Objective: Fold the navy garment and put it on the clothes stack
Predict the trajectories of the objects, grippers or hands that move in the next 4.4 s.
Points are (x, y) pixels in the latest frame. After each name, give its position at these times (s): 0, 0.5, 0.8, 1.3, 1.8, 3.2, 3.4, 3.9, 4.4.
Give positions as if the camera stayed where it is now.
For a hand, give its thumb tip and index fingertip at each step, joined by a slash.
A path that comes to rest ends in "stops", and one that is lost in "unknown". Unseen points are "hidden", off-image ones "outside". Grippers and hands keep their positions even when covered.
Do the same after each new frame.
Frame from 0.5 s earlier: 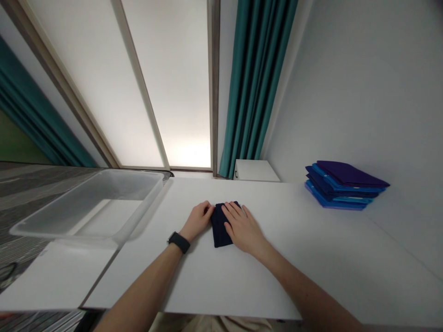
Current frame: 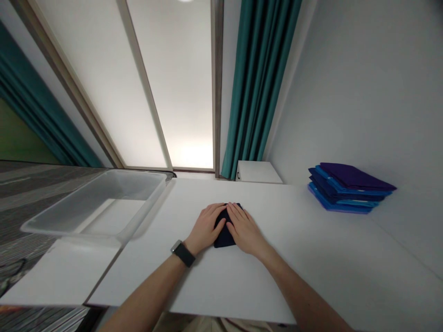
navy folded garment: (227, 226) (232, 225) (232, 225) (231, 217) (218, 210) (230, 221) (230, 221) (234, 221) (237, 221)
left hand: (224, 219)/(229, 207) (222, 221)/(225, 214) (221, 223)/(226, 221) (218, 218)/(223, 218) (208, 202)/(217, 202) (220, 208)/(217, 199) (220, 207)/(219, 196) (237, 213)/(239, 203) (236, 215)/(238, 202)
right hand: (229, 222)/(224, 207) (244, 210)/(241, 204) (236, 212)/(233, 211) (229, 208)/(231, 201) (222, 230)/(208, 218) (240, 209)/(242, 200) stops

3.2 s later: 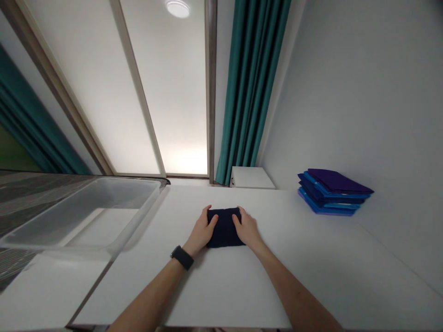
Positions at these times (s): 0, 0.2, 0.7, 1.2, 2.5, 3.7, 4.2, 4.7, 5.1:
navy folded garment: (225, 228) (224, 228) (229, 228) (233, 227) (229, 215) (296, 192) (351, 157) (347, 164) (344, 166)
left hand: (215, 215)/(212, 206) (215, 214)/(214, 202) (231, 220)/(233, 210) (230, 221)/(233, 209) (217, 208)/(217, 206) (278, 195)/(274, 193) (336, 165)/(327, 158) (334, 172)/(324, 167) (331, 175)/(329, 168)
right hand: (234, 215)/(237, 206) (235, 217)/(237, 205) (236, 217)/(235, 208) (233, 217)/(234, 205) (239, 222)/(239, 201) (289, 195)/(287, 187) (338, 160)/(334, 156) (334, 166)/(329, 163) (330, 162)/(322, 159)

